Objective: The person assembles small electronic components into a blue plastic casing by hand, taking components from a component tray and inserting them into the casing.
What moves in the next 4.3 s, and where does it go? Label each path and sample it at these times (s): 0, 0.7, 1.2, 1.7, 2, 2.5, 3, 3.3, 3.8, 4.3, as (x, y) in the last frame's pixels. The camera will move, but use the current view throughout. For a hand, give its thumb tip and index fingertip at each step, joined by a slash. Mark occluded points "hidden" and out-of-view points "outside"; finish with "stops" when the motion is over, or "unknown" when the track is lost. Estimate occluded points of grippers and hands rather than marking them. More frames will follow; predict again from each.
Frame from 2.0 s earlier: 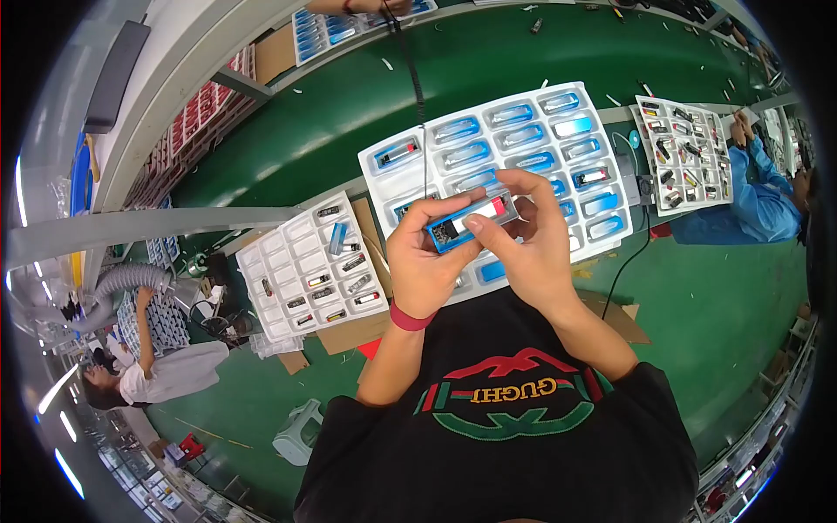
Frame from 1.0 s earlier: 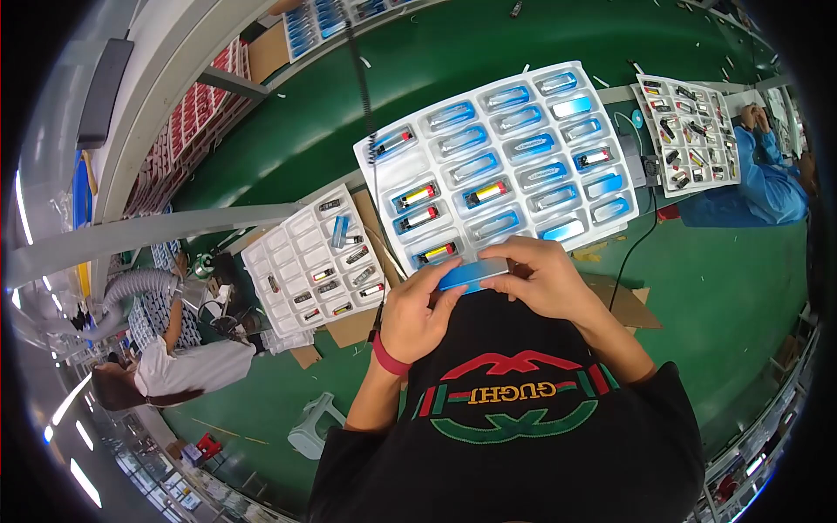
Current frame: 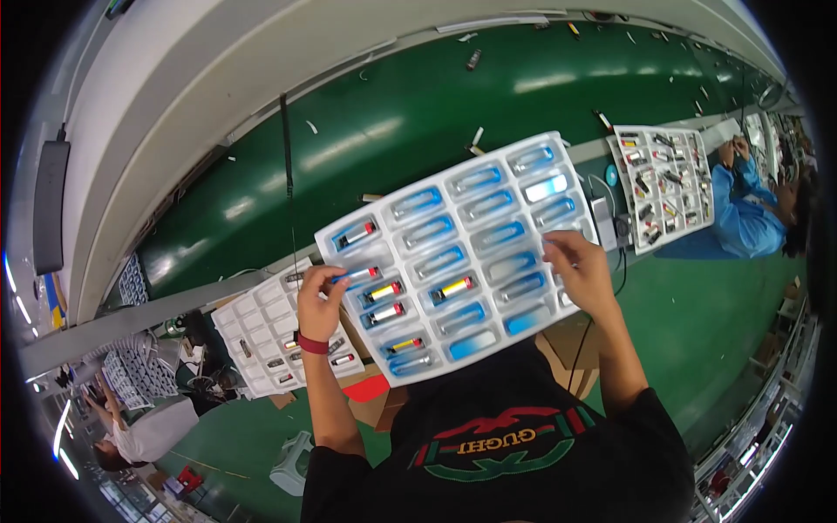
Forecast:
battery module with red cap: hidden (359, 207) (335, 198) (333, 350) (394, 379) (471, 383) (450, 422) stops
left hand: (347, 282)/(341, 274) (298, 234)/(295, 227) (335, 206)/(337, 199) (343, 339)/(328, 304) (396, 372)/(357, 327) (405, 372)/(396, 358) (407, 390)/(405, 389) (397, 395)/(399, 399) (404, 403)/(407, 410) (411, 405)/(408, 399)
right hand: (548, 249)/(546, 240) (511, 194)/(508, 182) (546, 293)/(543, 285) (386, 357)/(381, 319) (416, 365)/(418, 339) (482, 358)/(456, 349) (459, 395)/(432, 395) (454, 393)/(426, 403) (453, 397)/(427, 400) (448, 399)/(427, 408)

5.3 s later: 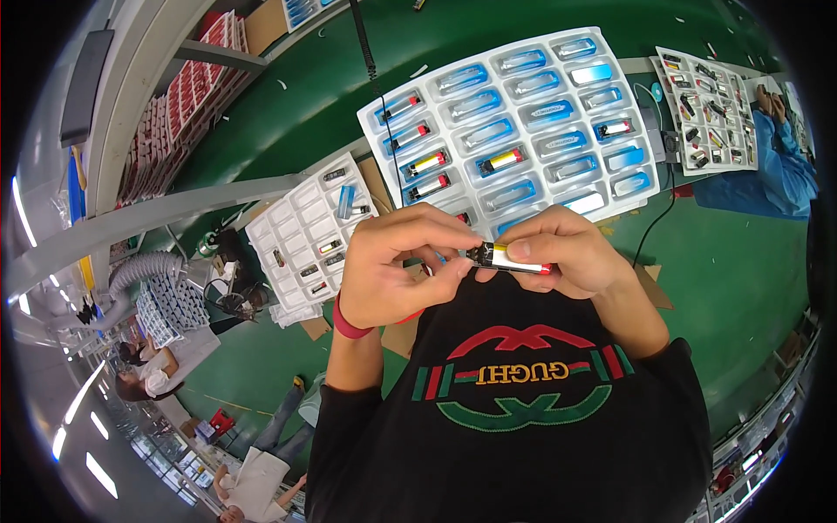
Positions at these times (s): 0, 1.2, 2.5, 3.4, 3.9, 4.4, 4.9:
blue plastic casing: (462, 78) (453, 86) (463, 192) (458, 197) (456, 192) (496, 203) (507, 258)
battery module with red cap: (511, 259) (598, 182) (468, 186) (468, 192) (462, 188) (479, 209) (498, 234)
left hand: (461, 266)/(473, 238) (454, 106)/(438, 81) (474, 213)/(440, 186) (451, 215)/(427, 208) (452, 215)/(434, 195) (479, 222)/(462, 183) (482, 245)/(462, 212)
right hand: (509, 246)/(482, 259) (599, 194)/(600, 173) (490, 195)/(513, 164) (488, 200)/(502, 174) (484, 209)/(490, 176) (509, 219)/(512, 175) (533, 244)/(540, 220)

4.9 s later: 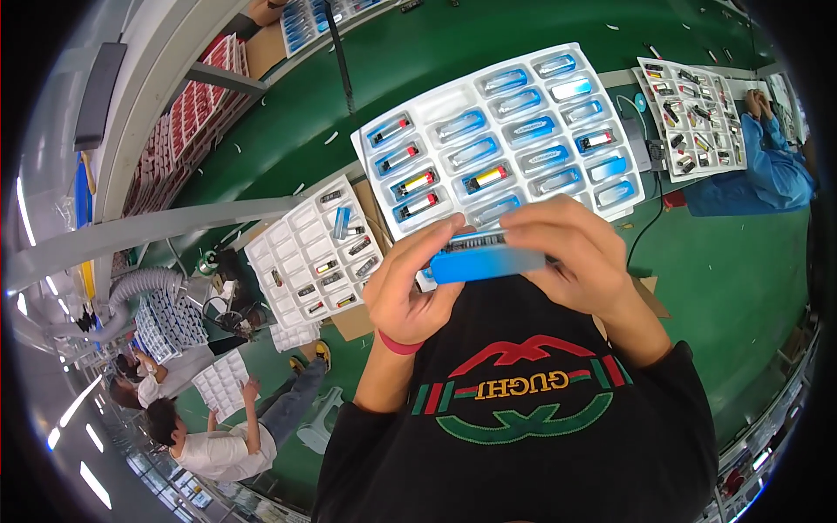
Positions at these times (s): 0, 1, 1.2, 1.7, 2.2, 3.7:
blue plastic casing: (487, 261) (483, 287) (485, 302) (492, 258) (482, 242) (502, 274)
battery module with red cap: (479, 241) (475, 273) (477, 286) (481, 260) (484, 236) (498, 269)
left hand: (465, 253)/(444, 221) (460, 269)/(447, 250) (454, 282)/(449, 263) (473, 274)/(455, 259) (445, 247)/(454, 222) (414, 282)/(461, 262)
right hand: (513, 250)/(516, 224) (516, 277)/(515, 250) (520, 280)/(511, 265) (512, 269)/(495, 233) (538, 261)/(501, 209) (574, 280)/(518, 230)

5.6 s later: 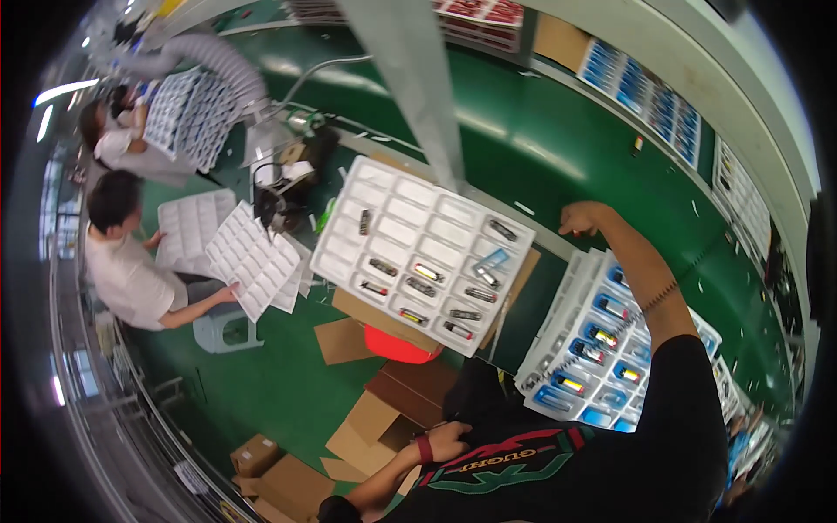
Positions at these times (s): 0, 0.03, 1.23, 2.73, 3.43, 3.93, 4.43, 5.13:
blue plastic casing: (684, 320) (684, 320) (684, 320) (684, 320) (682, 318) (696, 422) (694, 431) (681, 441)
battery module with red cap: hidden hidden (687, 462) (645, 432) (700, 432) (727, 442) (707, 438) hidden
left hand: (466, 446)/(468, 432) (465, 448)/(469, 435) (636, 446)/(642, 442) (606, 410)/(626, 400) (668, 312)/(681, 306) (673, 423)/(693, 405) (661, 429)/(680, 412) (651, 430)/(674, 417)
right hand: (557, 234)/(561, 229) (558, 232)/(564, 229) (653, 452)/(676, 438) (615, 425)/(628, 415) (678, 429)/(687, 416) (699, 434)/(715, 420) (684, 426)/(705, 417) (659, 443)/(676, 427)

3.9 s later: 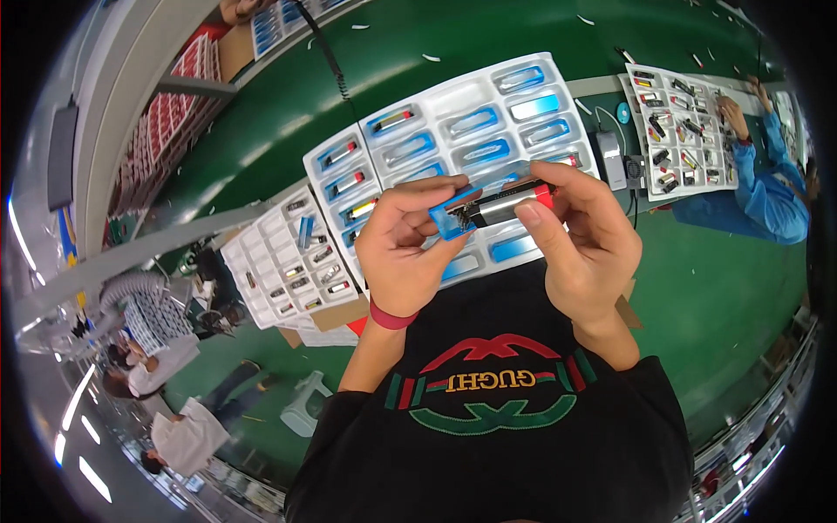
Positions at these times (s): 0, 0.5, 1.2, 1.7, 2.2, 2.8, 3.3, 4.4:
blue plastic casing: (468, 209) (449, 231) (453, 258) (444, 264) (433, 287) (434, 249) (457, 93) (455, 93)
battery module with red cap: (505, 204) (451, 228) hidden hidden (425, 272) (450, 151) (461, 95) (459, 93)
battery module with red cap: hidden hidden hidden hidden hidden (418, 89) (418, 89) (371, 70)
left hand: (471, 231)/(448, 193) (450, 253)/(425, 222) (431, 266)/(421, 235) (420, 265)/(411, 238) (425, 284)/(407, 258) (433, 269)/(425, 234) (356, 216)/(353, 202) (381, 81)/(375, 73)
right hand: (518, 213)/(538, 166) (467, 227)/(493, 186) (475, 268)/(469, 234) (473, 267)/(460, 235) (474, 282)/(456, 259) (455, 265)/(452, 239) (480, 97)/(476, 85) (506, 169)/(505, 145)

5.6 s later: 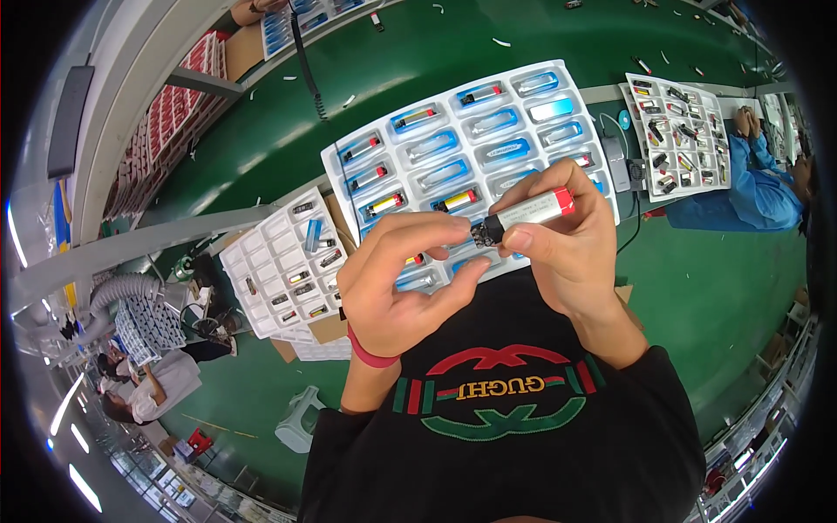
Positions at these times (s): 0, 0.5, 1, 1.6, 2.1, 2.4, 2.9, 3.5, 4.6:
blue plastic casing: (536, 82) (536, 82) (536, 82) (541, 80) (520, 149) (491, 171) (491, 179) (483, 183) (497, 278)
battery module with red cap: (523, 216) (518, 241) (522, 230) (562, 211) (536, 153) (501, 177) (504, 185) (485, 187) (476, 266)
left hand: (478, 257)/(454, 224) (467, 274)/(465, 261) (486, 255)/(490, 229) (532, 84)/(537, 69) (507, 175)/(489, 140) (480, 199)/(464, 167) (475, 208)/(464, 179) (472, 213)/(449, 186) (459, 274)/(447, 262)
right hand: (509, 237)/(530, 193) (495, 271)/(512, 216) (556, 211)/(522, 192) (590, 216)/(589, 195) (561, 157)/(576, 117) (506, 178)/(521, 137) (504, 191)/(521, 152) (491, 187)/(520, 146) (519, 268)/(528, 245)

